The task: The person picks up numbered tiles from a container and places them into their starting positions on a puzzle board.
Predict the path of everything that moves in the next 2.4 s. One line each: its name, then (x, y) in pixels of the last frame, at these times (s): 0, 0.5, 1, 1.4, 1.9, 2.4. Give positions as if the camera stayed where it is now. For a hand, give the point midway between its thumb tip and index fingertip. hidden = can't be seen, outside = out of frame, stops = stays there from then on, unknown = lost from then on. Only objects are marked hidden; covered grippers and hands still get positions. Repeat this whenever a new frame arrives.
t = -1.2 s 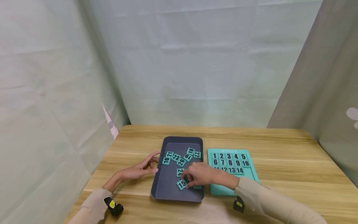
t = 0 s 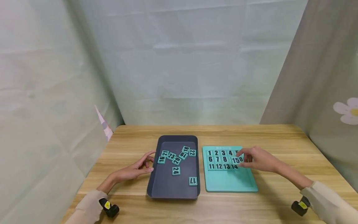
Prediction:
teal number 15 tile: (235, 161) (245, 167) (243, 168) (242, 167) hidden hidden
right hand: (232, 163) (241, 169) (239, 170) (238, 169) (230, 166) (205, 162)

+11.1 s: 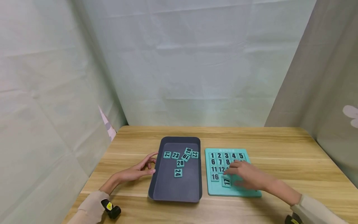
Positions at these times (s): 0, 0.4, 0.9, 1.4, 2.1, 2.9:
right hand: (222, 182) (221, 183) (222, 181) (220, 179) (219, 177) (202, 159)

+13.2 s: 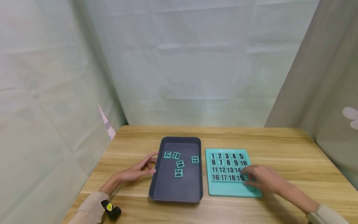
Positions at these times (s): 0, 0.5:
right hand: (237, 181) (204, 167)

